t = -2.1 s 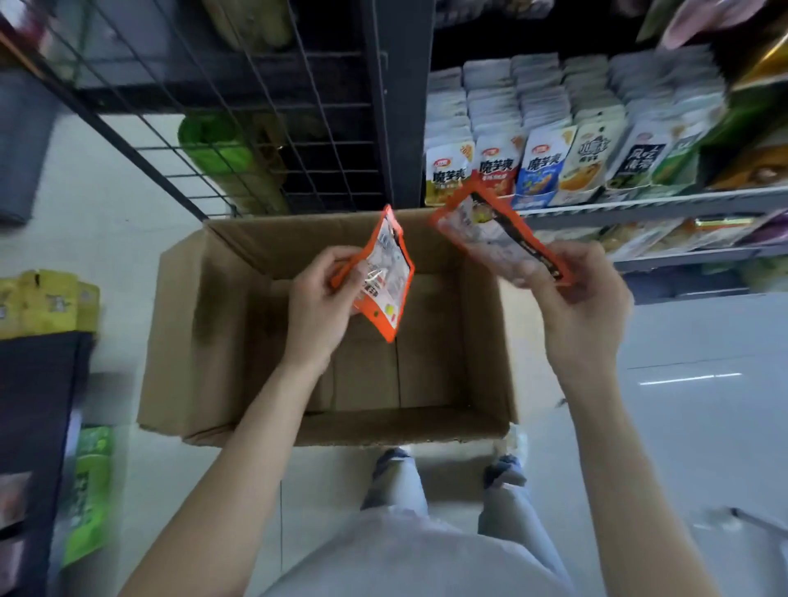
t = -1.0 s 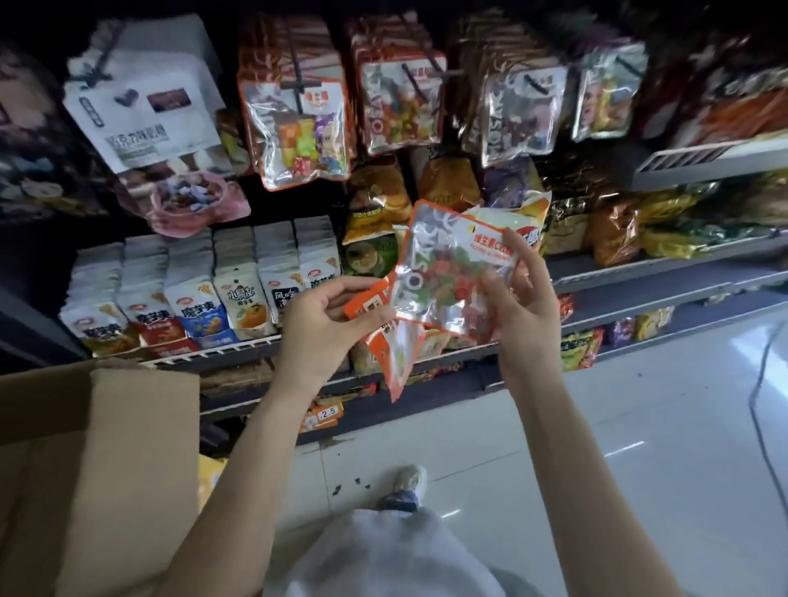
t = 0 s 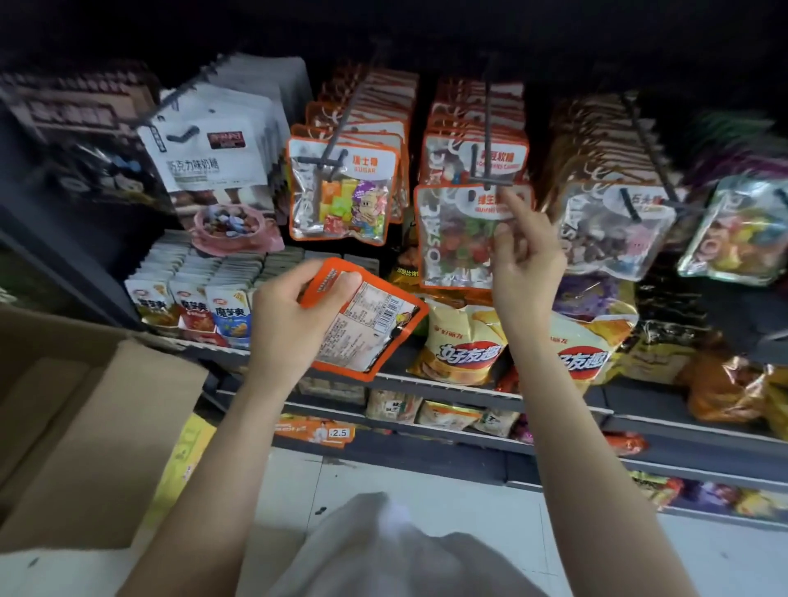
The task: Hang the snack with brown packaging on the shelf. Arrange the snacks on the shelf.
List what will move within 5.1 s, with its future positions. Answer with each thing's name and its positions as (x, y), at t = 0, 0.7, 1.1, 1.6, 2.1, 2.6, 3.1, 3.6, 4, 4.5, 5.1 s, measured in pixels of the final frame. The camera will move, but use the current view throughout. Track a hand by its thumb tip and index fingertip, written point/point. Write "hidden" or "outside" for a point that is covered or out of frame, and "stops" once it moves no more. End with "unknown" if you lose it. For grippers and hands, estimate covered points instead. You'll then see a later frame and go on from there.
orange-edged gummy candy pouch: (470, 236) (487, 173) (487, 173) (487, 173) (487, 173) hidden hidden hidden hidden hidden hidden
orange-edged gummy candy pouch: (363, 320) (436, 268) (441, 283) (466, 237) (464, 236) (466, 188) (469, 195) stops
left hand: (356, 271)/(356, 280) (417, 243)/(409, 229) (420, 282)/(418, 234) (444, 225)/(447, 192) (451, 232)/(439, 191) (449, 216)/(453, 147) (458, 184)/(463, 155) outside (767, 245)/(773, 163) (716, 266)/(696, 189) (723, 271)/(736, 176)
right hand: (508, 227)/(505, 186) (477, 283)/(481, 274) (443, 338)/(442, 321) (489, 246)/(512, 193) (484, 249)/(512, 199) (480, 212)/(505, 160) (567, 253)/(557, 225) outside outside (738, 254)/outside (764, 260)/outside

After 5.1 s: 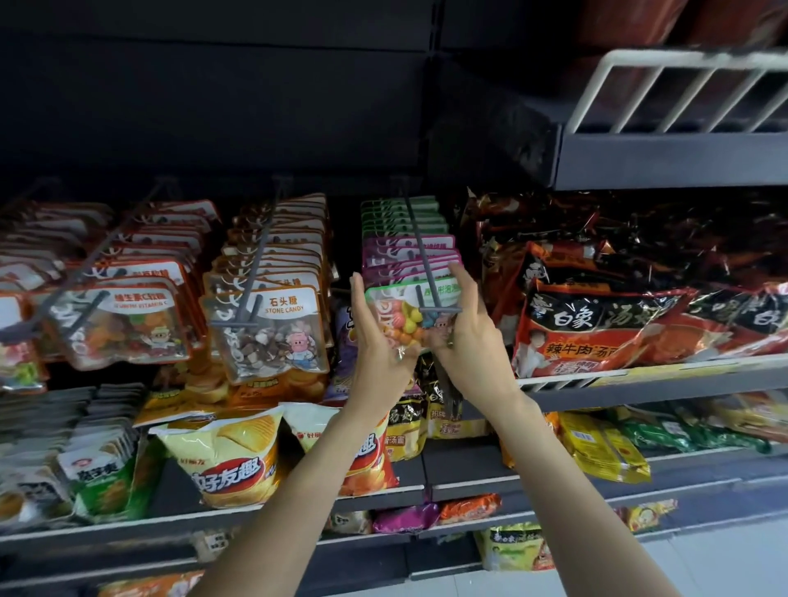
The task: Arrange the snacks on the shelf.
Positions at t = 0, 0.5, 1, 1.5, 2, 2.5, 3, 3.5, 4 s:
left hand: (413, 343)/(360, 268) (420, 348)/(367, 271) (403, 256)/(393, 228) (407, 265)/(397, 232) (338, 241)/(358, 224) (385, 251)/(400, 223) (384, 246)/(405, 220) (382, 230)/(399, 206) (380, 226)/(401, 205)
right hand: (432, 329)/(451, 263) (433, 323)/(464, 274) (428, 260)/(431, 231) (428, 268)/(433, 239) (463, 253)/(448, 229) (455, 252)/(454, 223) (424, 250)/(432, 234) (414, 246)/(431, 238) (434, 261)/(444, 233)

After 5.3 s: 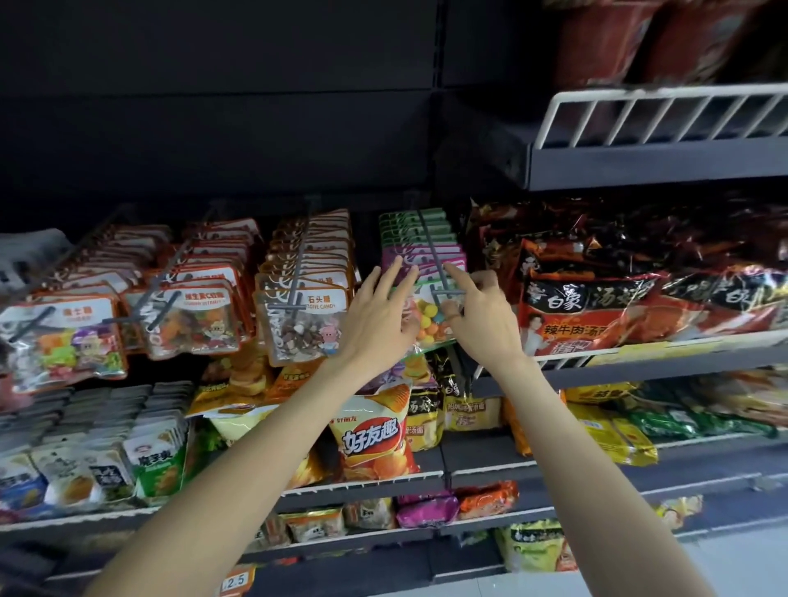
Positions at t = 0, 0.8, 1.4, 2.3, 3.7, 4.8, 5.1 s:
left hand: (419, 308)/(413, 258) (425, 306)/(387, 256) (433, 329)/(402, 270) (291, 362)/(290, 322) (303, 352)/(253, 279) (283, 260)/(288, 234) (292, 276)/(296, 249)
right hand: (451, 299)/(451, 260) (448, 316)/(461, 267) (461, 322)/(449, 279) (431, 298)/(413, 279) (301, 335)/(360, 268) (325, 252)/(327, 229) (316, 269)/(326, 243)

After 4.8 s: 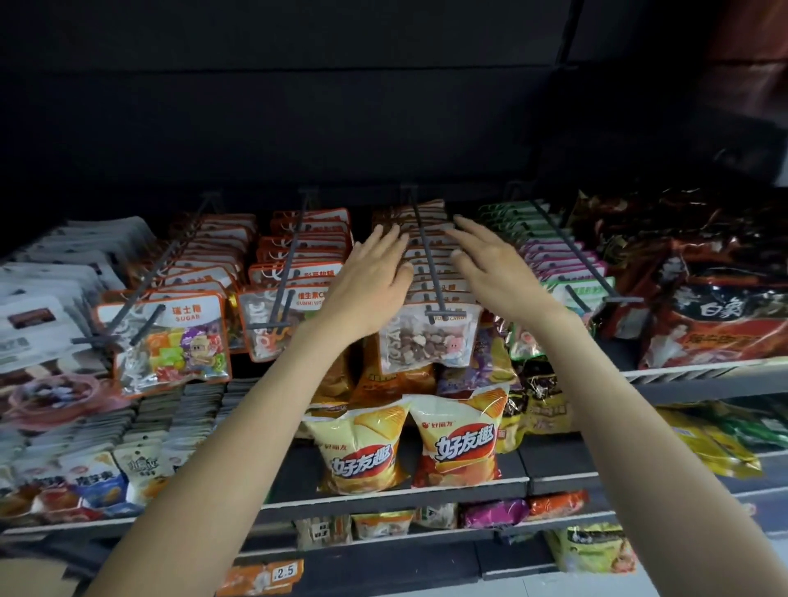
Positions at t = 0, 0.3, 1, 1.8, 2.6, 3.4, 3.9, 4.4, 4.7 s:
left hand: (409, 257)/(405, 227) (413, 273)/(408, 244) (408, 242)/(401, 224) (406, 238)/(398, 218) (410, 242)/(409, 222) (385, 192)/(398, 176) (398, 235)/(407, 210) (393, 233)/(407, 210) (391, 234)/(408, 215)
right hand: (453, 249)/(446, 222) (435, 266)/(436, 236) (433, 239)/(432, 222) (433, 242)/(435, 236) (445, 247)/(434, 232) (462, 204)/(447, 192) (429, 222)/(426, 199) stops

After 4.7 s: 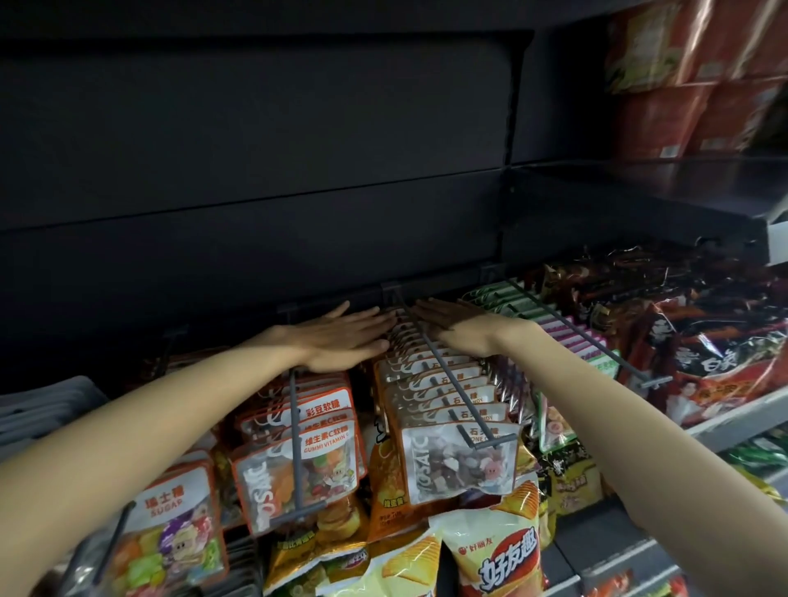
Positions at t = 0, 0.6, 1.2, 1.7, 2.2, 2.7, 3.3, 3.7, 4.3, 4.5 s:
orange-edged gummy candy pouch: (298, 470) (298, 470) (298, 470) (298, 470) (298, 470) (298, 470) (302, 484) (305, 468) (300, 500) (291, 513)
brown-edged stone candy pouch: (459, 462) (459, 462) (459, 462) (459, 462) (464, 457) (483, 487) (431, 524) stops
left hand: (390, 344)/(398, 317) (385, 334)/(392, 314) (380, 341)/(403, 314) (460, 468)/(435, 371) (455, 469)/(380, 412) (461, 507)/(382, 432) (301, 504)/(210, 455) (305, 474)/(230, 429) (293, 506)/(224, 449) (286, 500)/(226, 437)
right hand: (421, 325)/(412, 303) (426, 317)/(413, 301) (513, 314)/(492, 288) (519, 454)/(533, 377) (491, 435)/(504, 374) (525, 435)/(528, 376) (325, 480)/(352, 397) (304, 455)/(361, 382) (334, 475)/(353, 402) (328, 473)/(337, 404)

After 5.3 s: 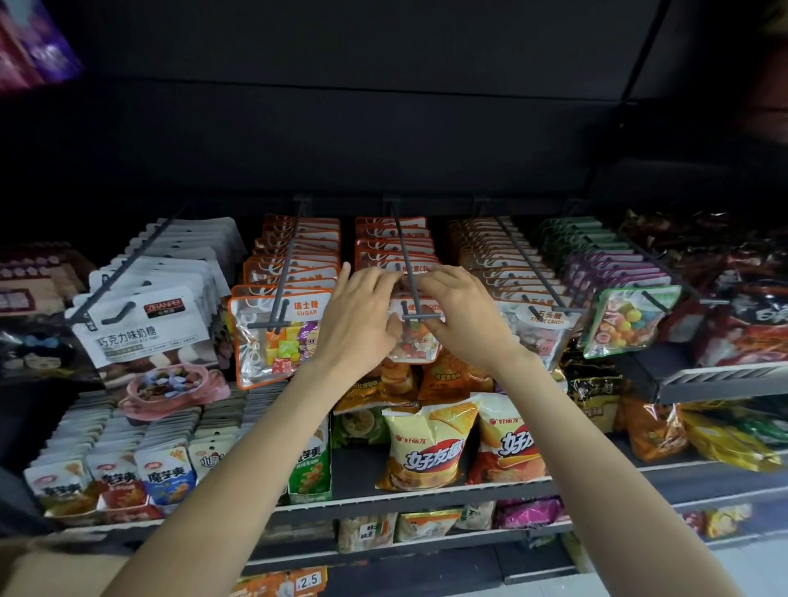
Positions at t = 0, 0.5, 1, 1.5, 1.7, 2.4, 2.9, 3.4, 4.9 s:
left hand: (397, 314)/(397, 265) (398, 311)/(400, 253) (399, 297)/(406, 259) (394, 281)/(399, 253) (388, 258)/(385, 233) (388, 250)/(383, 242) (390, 246)/(383, 235) (389, 246)/(385, 243) (377, 229)/(390, 221)
right hand: (428, 315)/(412, 284) (436, 312)/(413, 292) (415, 265)/(395, 254) (419, 263)/(400, 253) (423, 261)/(407, 248) (412, 257)/(408, 247) (414, 248)/(411, 236) (412, 252)/(411, 243) (424, 226)/(408, 210)

